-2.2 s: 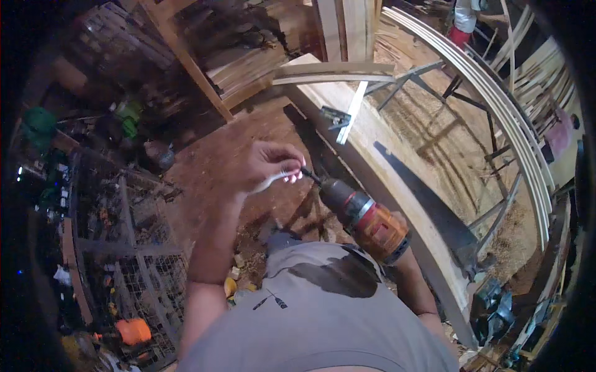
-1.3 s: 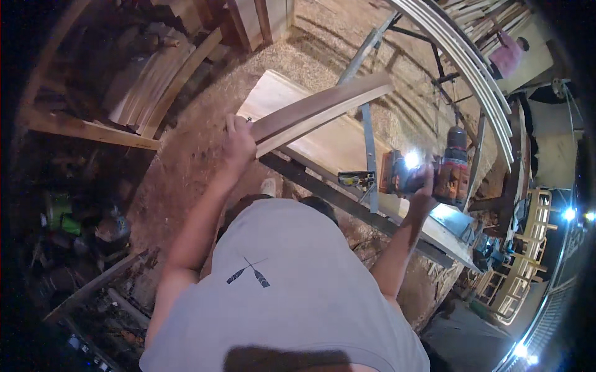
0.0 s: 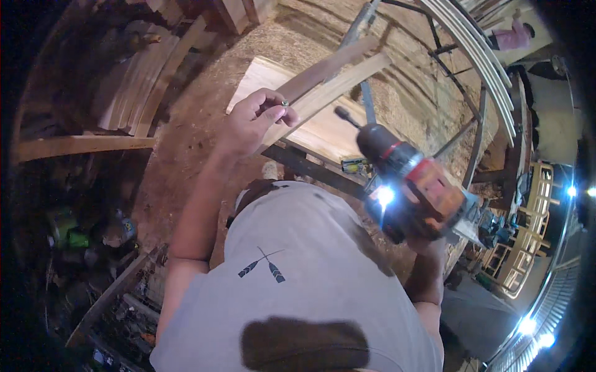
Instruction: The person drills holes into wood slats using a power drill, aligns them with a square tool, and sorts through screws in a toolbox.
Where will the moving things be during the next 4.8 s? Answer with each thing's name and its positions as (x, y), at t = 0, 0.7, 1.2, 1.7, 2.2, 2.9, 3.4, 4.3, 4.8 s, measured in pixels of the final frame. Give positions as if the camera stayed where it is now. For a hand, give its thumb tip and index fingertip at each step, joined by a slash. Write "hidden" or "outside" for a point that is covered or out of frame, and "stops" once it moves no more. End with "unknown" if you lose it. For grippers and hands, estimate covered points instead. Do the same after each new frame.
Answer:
orange and black cordless drill: (414, 186) (382, 132) (371, 102) (370, 95) (365, 73) (370, 71) (358, 51) (356, 56) (361, 59)
curved wooden slat assembly: (319, 88) (311, 87) (311, 84) (312, 79) (310, 80) (315, 77) (333, 91) (329, 97) (311, 108)
small metal bolt: (285, 103) (311, 99) (314, 100) (316, 100) hidden hidden hidden (324, 90) (322, 90)
left hand: (281, 108)/(287, 104) (303, 100)/(308, 95) (308, 101)/(310, 98) (311, 101)/(315, 99) (317, 94)/(318, 90) (318, 92)/(319, 89) (323, 93)/(323, 88) (318, 95)/(324, 90) (318, 95)/(320, 90)
right hand: (401, 202)/(407, 187) (372, 150)/(369, 135) (362, 128)/(369, 129) (364, 125)/(367, 120) (368, 103)/(379, 106) (375, 99)/(381, 100) (373, 84)/(376, 78) (374, 87)/(384, 79) (386, 93)/(382, 80)

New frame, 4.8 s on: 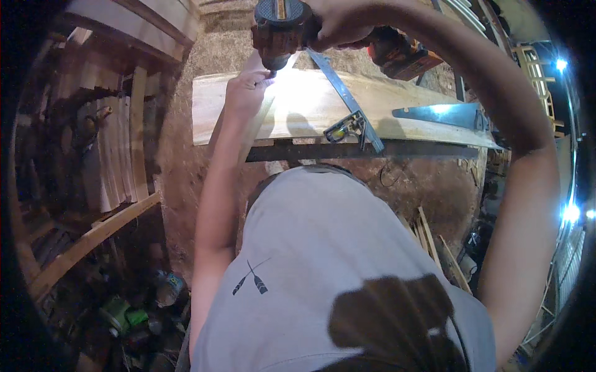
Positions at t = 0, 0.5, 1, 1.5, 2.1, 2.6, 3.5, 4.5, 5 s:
orange and black cordless drill: (284, 28) (287, 32) (297, 38) (282, 40) (263, 45) (253, 48) (279, 46) (289, 46) (282, 34)
curved wooden slat assembly: (268, 98) (267, 99) (265, 102) (257, 101) (254, 100) (250, 99) (260, 96) (272, 89) (268, 91)
small metal bolt: (271, 75) (273, 77) (273, 80) (250, 87) (246, 88) (249, 84) (264, 87) (267, 89) (267, 90)
left hand: (270, 82)/(269, 76) (271, 83)/(271, 77) (270, 83)/(270, 79) (261, 84)/(260, 83) (254, 86)/(254, 84) (258, 82)/(262, 76) (253, 89)/(256, 83) (270, 90)/(266, 82) (271, 89)/(270, 80)
right hand: (327, 47)/(317, 36) (328, 49)/(313, 40) (325, 50)/(300, 42) (314, 63)/(321, 62) (294, 65)/(302, 62) (281, 64)/(291, 63) (326, 60)/(315, 61) (316, 67)/(317, 60) (323, 58)/(320, 56)

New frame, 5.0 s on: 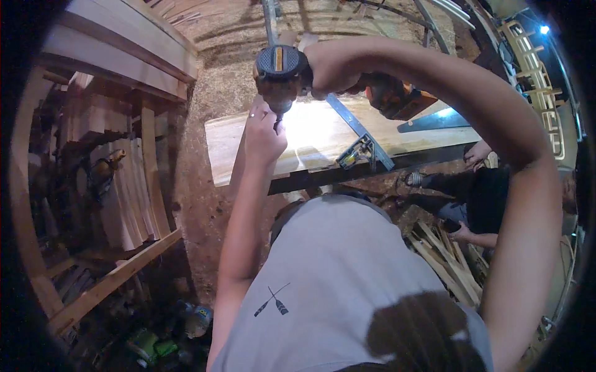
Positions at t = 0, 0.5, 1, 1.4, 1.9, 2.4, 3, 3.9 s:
orange and black cordless drill: (283, 74) (290, 80) (318, 84) (401, 109) (410, 145) (415, 158) (422, 156) (407, 150)
curved wooden slat assembly: (277, 126) (280, 125) (268, 119) (276, 97) (282, 100) (268, 114) (278, 119) (260, 125)
left hand: (280, 123)/(278, 115) (277, 124)/(276, 120) (271, 121)/(272, 110) (278, 131)/(281, 120) (293, 137)/(291, 134) (247, 190)/(243, 185) (262, 150)/(251, 144) (252, 134)/(246, 129)
right hand: (325, 93)/(322, 90) (331, 100)/(333, 98) (343, 126)/(332, 97) (394, 148)/(388, 127) (394, 171)/(410, 144) (384, 179)/(388, 165) (408, 165)/(413, 147) (379, 176)/(387, 159)

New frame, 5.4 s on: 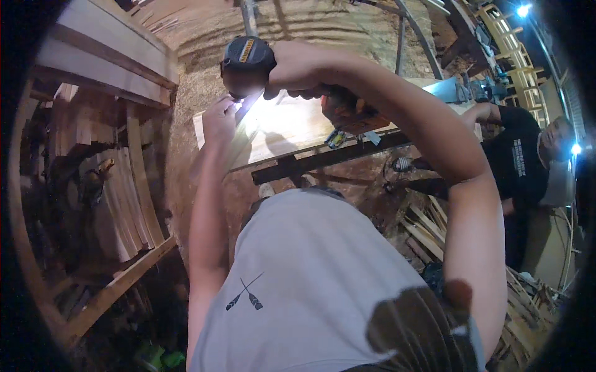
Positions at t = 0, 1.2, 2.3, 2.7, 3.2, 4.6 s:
orange and black cordless drill: (251, 69) (226, 58) (231, 55) (235, 51) (230, 53) (238, 64)
curved wooden slat assembly: (244, 121) (249, 110) (249, 118) (242, 114) (240, 113) (258, 111)
left hand: (234, 107)/(236, 101) (236, 107)/(237, 102) (231, 110)/(230, 112) (240, 112)/(239, 111) (236, 112)/(236, 111) (235, 108)/(233, 102)
right hand: (275, 97)/(287, 93) (256, 85)/(257, 84) (241, 78)/(245, 75) (281, 77)/(274, 78) (285, 76)/(280, 77) (245, 93)/(262, 84)

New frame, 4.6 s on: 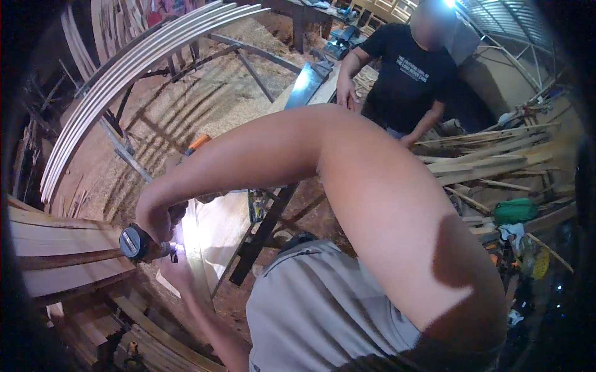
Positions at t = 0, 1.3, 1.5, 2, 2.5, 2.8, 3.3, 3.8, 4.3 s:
orange and black cordless drill: (143, 244) (274, 101) (268, 112) (252, 123) stops
curved wooden slat assembly: (188, 246) (180, 232) (180, 232) (181, 232) (187, 249) (187, 249) (179, 238) (184, 237) (148, 292)
small metal bolt: (173, 255) (160, 258) (155, 262) (178, 275) (262, 226) (260, 230) (258, 235) (277, 227) (241, 242)
left hand: (176, 249)/(171, 246) (162, 252)/(167, 254) (158, 260)/(158, 257) (179, 276)/(177, 272) (260, 234)/(251, 225) (230, 232)/(203, 226) (170, 204)/(169, 202) (174, 208)/(172, 207) (100, 246)/(104, 240)
right hand: (169, 244)/(171, 229) (264, 112)/(260, 109) (256, 120)/(253, 118) (250, 141)/(244, 128) (268, 220)/(255, 216) (268, 232)/(263, 233) (270, 238)/(264, 236) (285, 232)/(282, 231) (252, 242)/(247, 239)

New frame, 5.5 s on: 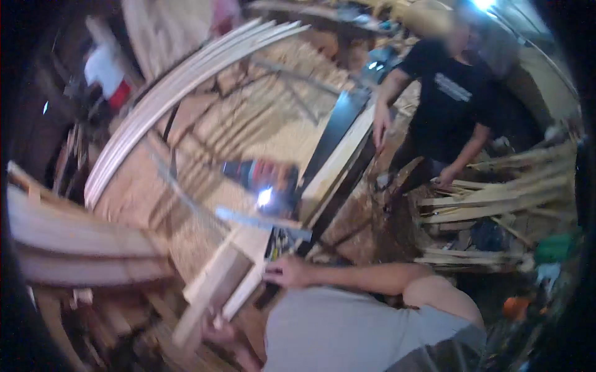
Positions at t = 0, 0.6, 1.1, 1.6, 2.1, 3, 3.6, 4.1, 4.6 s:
curved wooden slat assembly: (216, 293) (202, 306) (210, 301) (218, 299) (220, 303) (224, 302) (241, 296) stops
small metal bolt: (267, 270) (292, 260) (277, 264) (294, 244) (292, 242) (290, 248) (279, 248) (244, 213) (208, 172)
left hand: (222, 311)/(204, 313) (249, 275)/(226, 263) (254, 268)/(246, 250) (248, 267)/(243, 252) (251, 268)/(245, 253) (253, 262)/(247, 248) (281, 263)/(279, 254) (229, 237)/(234, 240) (197, 163)/(202, 159)
right hand: (265, 278)/(269, 274) (291, 258)/(294, 261) (277, 268)/(285, 268) (296, 255)/(301, 257) (292, 256)/(299, 258) (290, 253)/(293, 253) (289, 257)/(287, 255) (295, 207)/(297, 190) (268, 199)/(262, 180)

